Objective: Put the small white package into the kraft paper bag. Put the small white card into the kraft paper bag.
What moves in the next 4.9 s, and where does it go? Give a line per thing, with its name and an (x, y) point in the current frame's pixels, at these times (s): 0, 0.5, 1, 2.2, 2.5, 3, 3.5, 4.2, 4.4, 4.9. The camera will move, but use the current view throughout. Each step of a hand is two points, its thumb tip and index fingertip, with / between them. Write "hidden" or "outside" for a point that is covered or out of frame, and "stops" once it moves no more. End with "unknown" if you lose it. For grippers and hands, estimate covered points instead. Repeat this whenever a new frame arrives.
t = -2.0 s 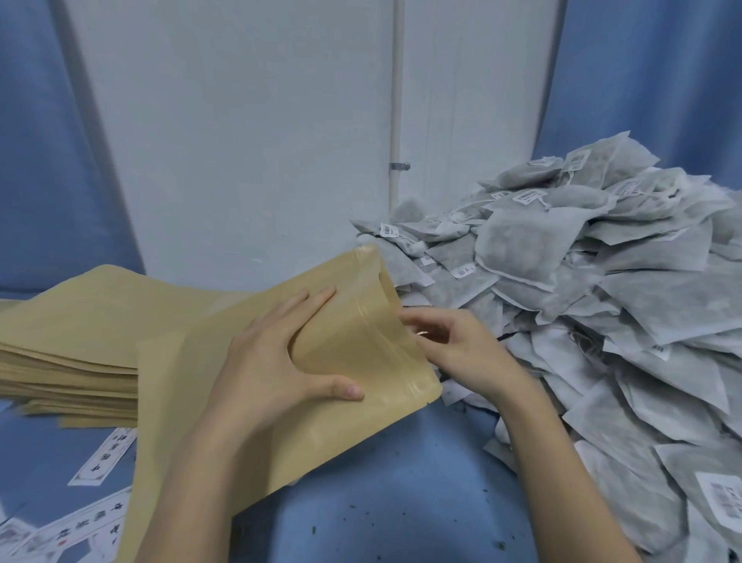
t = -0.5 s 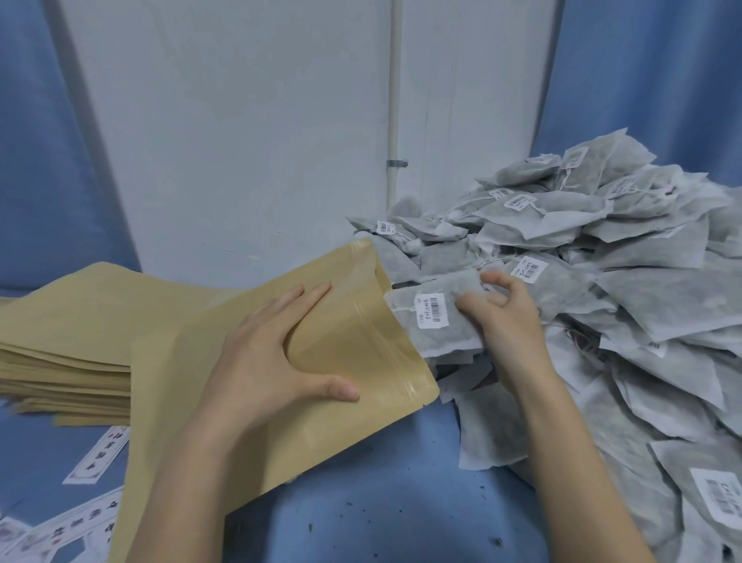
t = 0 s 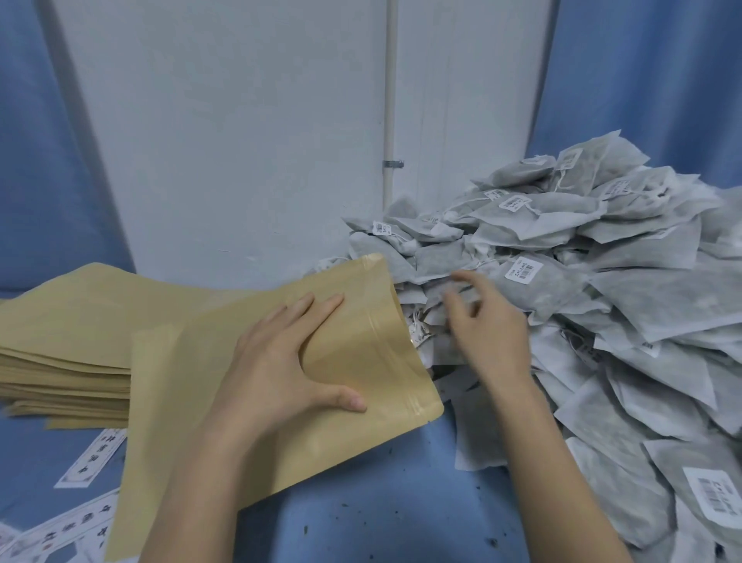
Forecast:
kraft paper bag: (278, 389) (278, 389) (287, 386) (271, 395) (283, 390) (232, 386) (234, 385) (318, 452) (296, 475) (264, 533)
small white package: (543, 284) (530, 266) hidden hidden hidden hidden hidden hidden hidden hidden
small white package: (479, 430) (479, 430) (479, 430) (430, 327) hidden hidden hidden hidden hidden hidden
small white package: (383, 253) (383, 253) (383, 253) (383, 253) (383, 253) (375, 261) (413, 266) hidden hidden hidden
left hand: (373, 415)/(347, 287) (373, 412)/(346, 287) (379, 414)/(353, 280) (369, 420)/(347, 292) (377, 432)/(366, 298) (339, 395)/(306, 279) (341, 396)/(309, 280) (418, 513)/(439, 347) (370, 511)/(381, 316) (393, 364)/(380, 203)
right hand: (445, 286)/(446, 269) (532, 269)/(535, 257) (402, 293)/(379, 330) (404, 308)/(453, 304) (360, 370)/(348, 365) (373, 275)/(395, 253) (443, 305)/(437, 256) (379, 400)/(368, 357) (379, 407)/(343, 362) (339, 385)/(279, 283)

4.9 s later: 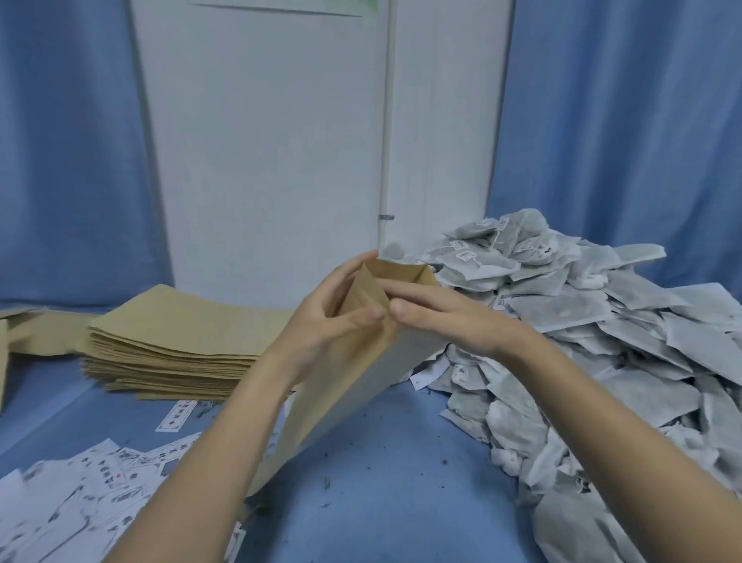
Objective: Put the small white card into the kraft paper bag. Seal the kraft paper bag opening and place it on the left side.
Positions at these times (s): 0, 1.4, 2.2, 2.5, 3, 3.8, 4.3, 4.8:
kraft paper bag: (342, 366) (336, 378) (391, 396) (384, 406) (378, 388) (376, 382) (369, 368) (379, 371)
left hand: (386, 310)/(381, 256) (299, 256)/(321, 271) (340, 244)/(344, 260) (339, 263)/(329, 274) (311, 252)/(312, 279) (326, 261)/(323, 265) (319, 258)/(315, 258) (314, 277)/(316, 279)
right hand: (374, 302)/(347, 284) (357, 275)/(405, 275) (330, 241)/(335, 246) (339, 273)/(352, 273) (326, 271)/(367, 256) (361, 287)/(406, 271) (393, 241)/(447, 262) (346, 240)/(393, 274)

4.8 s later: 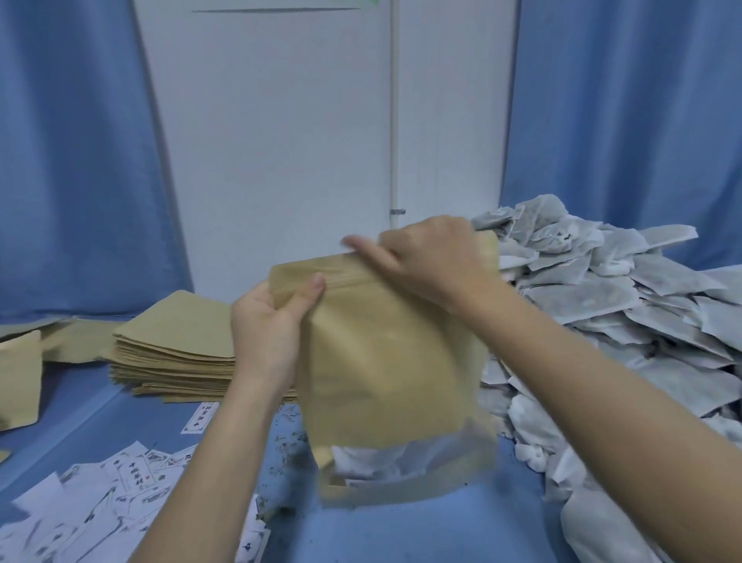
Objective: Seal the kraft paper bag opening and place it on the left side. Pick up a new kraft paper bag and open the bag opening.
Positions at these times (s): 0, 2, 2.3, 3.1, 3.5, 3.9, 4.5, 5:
kraft paper bag: (394, 371) outside outside outside outside outside outside hidden
kraft paper bag: (183, 325) (183, 325) (183, 325) (162, 285) (270, 314) (277, 390) (270, 417) (296, 420)
left hand: (325, 277)/(327, 279) (87, 372)/(120, 367) (145, 379)/(155, 382) (176, 335)/(181, 331) (185, 390)/(202, 313) (333, 403)/(298, 343) (334, 331)/(338, 351) (358, 370)/(376, 396)
right hand: (356, 239)/(405, 271) (101, 308)/(105, 324) (216, 377)/(246, 337) (219, 337)/(203, 337) (341, 262)/(313, 281) (347, 350)/(356, 358) (333, 353)/(325, 361) (375, 379)/(363, 387)

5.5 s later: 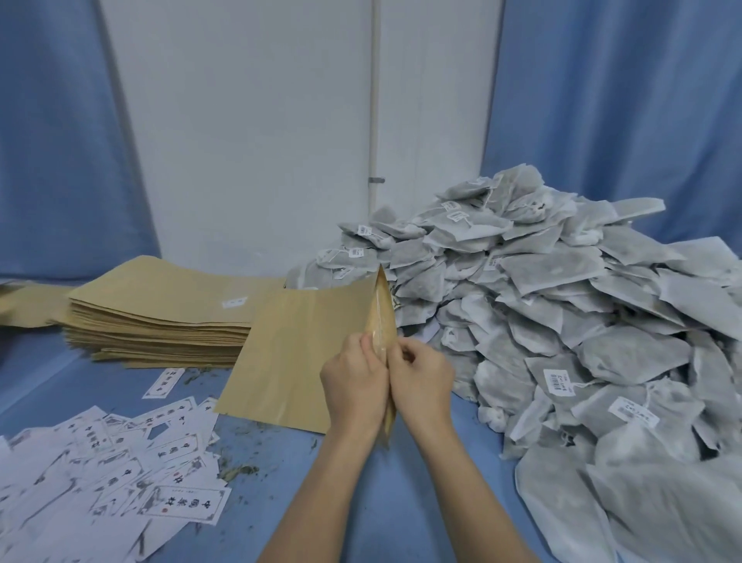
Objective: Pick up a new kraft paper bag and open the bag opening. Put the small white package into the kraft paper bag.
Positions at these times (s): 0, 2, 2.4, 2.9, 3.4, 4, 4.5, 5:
kraft paper bag: (304, 358) (358, 348) (355, 346) (344, 343) (347, 340) (345, 343) (380, 342) (356, 341)
small white package: (551, 269) (551, 269) (551, 269) (492, 273) (450, 285) (453, 302) hidden hidden
left hand: (357, 332)/(363, 347) (411, 360)/(417, 287) (413, 354)/(408, 283) (400, 342)/(391, 277) (402, 356)/(397, 274) (404, 369)/(407, 289) (431, 367)/(437, 292) (415, 353)/(406, 285)
right hand: (395, 344)/(389, 368) (426, 319)/(419, 311) (529, 304)/(522, 266) (515, 277)/(508, 301) (452, 293)/(462, 304) (429, 344)/(434, 334) (427, 323)/(413, 312) (523, 302)/(525, 283)

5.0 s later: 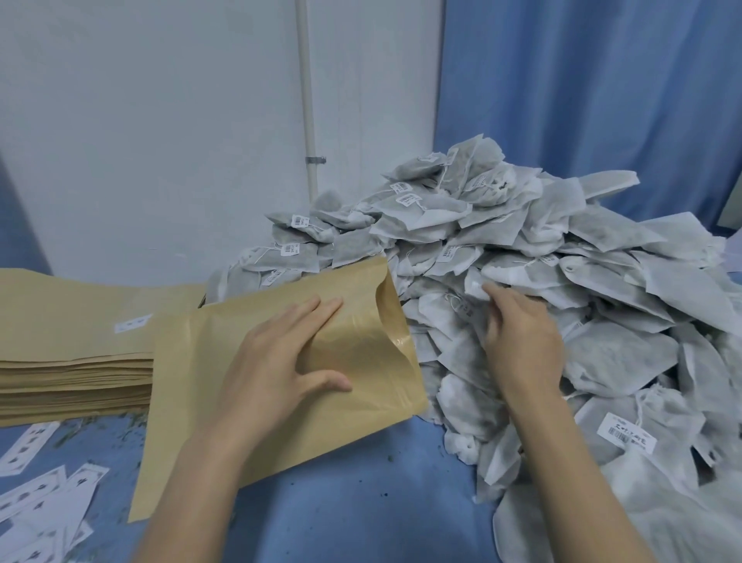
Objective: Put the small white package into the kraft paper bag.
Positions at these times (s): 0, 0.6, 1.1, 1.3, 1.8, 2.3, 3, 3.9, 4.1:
kraft paper bag: (278, 377) (293, 374) (243, 376) (151, 404) (165, 423) (159, 427) (183, 435) (165, 419) (168, 419)
small white package: (454, 260) (454, 260) (454, 260) (454, 260) (454, 260) (440, 274) (334, 347) hidden hidden
left hand: (358, 389)/(343, 295) (369, 395)/(361, 312) (355, 401)/(353, 277) (298, 402)/(290, 278) (273, 396)/(267, 308) (264, 387)/(254, 306) (275, 410)/(276, 313) (267, 389)/(252, 302) (266, 391)/(253, 305)
right hand: (490, 303)/(491, 279) (392, 340)/(386, 325) unknown

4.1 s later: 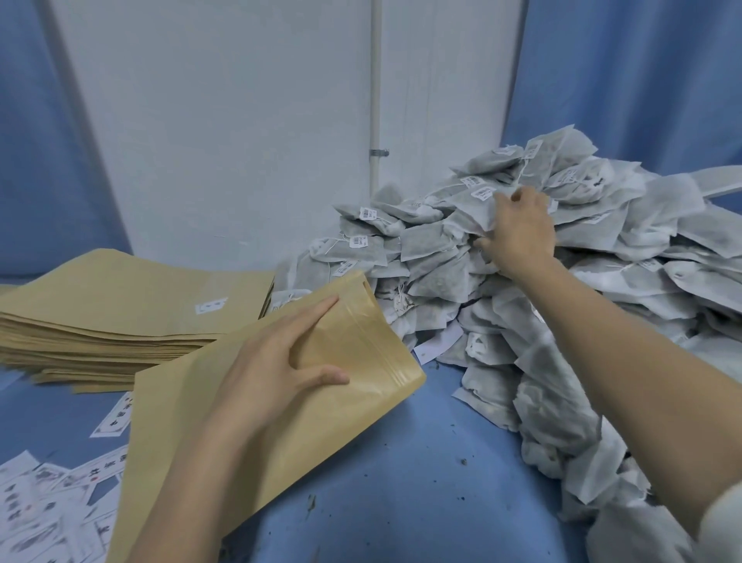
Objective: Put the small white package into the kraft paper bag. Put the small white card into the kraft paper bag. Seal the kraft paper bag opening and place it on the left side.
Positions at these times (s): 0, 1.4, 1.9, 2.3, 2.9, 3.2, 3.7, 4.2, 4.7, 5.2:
kraft paper bag: (264, 400) (278, 418) (263, 422) (261, 423) (320, 389) (321, 352) (352, 311) (421, 445) (358, 433) (360, 420)
small white card: (438, 344) hidden hidden (418, 326) hidden hidden hidden hidden hidden hidden
left hand: (351, 381)/(343, 294) (369, 410)/(378, 319) (350, 396)/(345, 311) (351, 398)/(347, 310) (421, 450)/(384, 280) (439, 371)/(431, 253) (291, 141)/(301, 128) (269, 241)/(310, 250) (232, 194)/(233, 238) (211, 200)/(202, 304)
right hand: (485, 232)/(502, 204) (371, 351)/(366, 359) (434, 351)/(429, 343) (412, 314)/(415, 315) (402, 317)/(396, 330) (410, 295)/(430, 303) (491, 56)/(638, 120) (396, 190)/(408, 144) (308, 211)/(327, 215) (244, 219)/(292, 228)

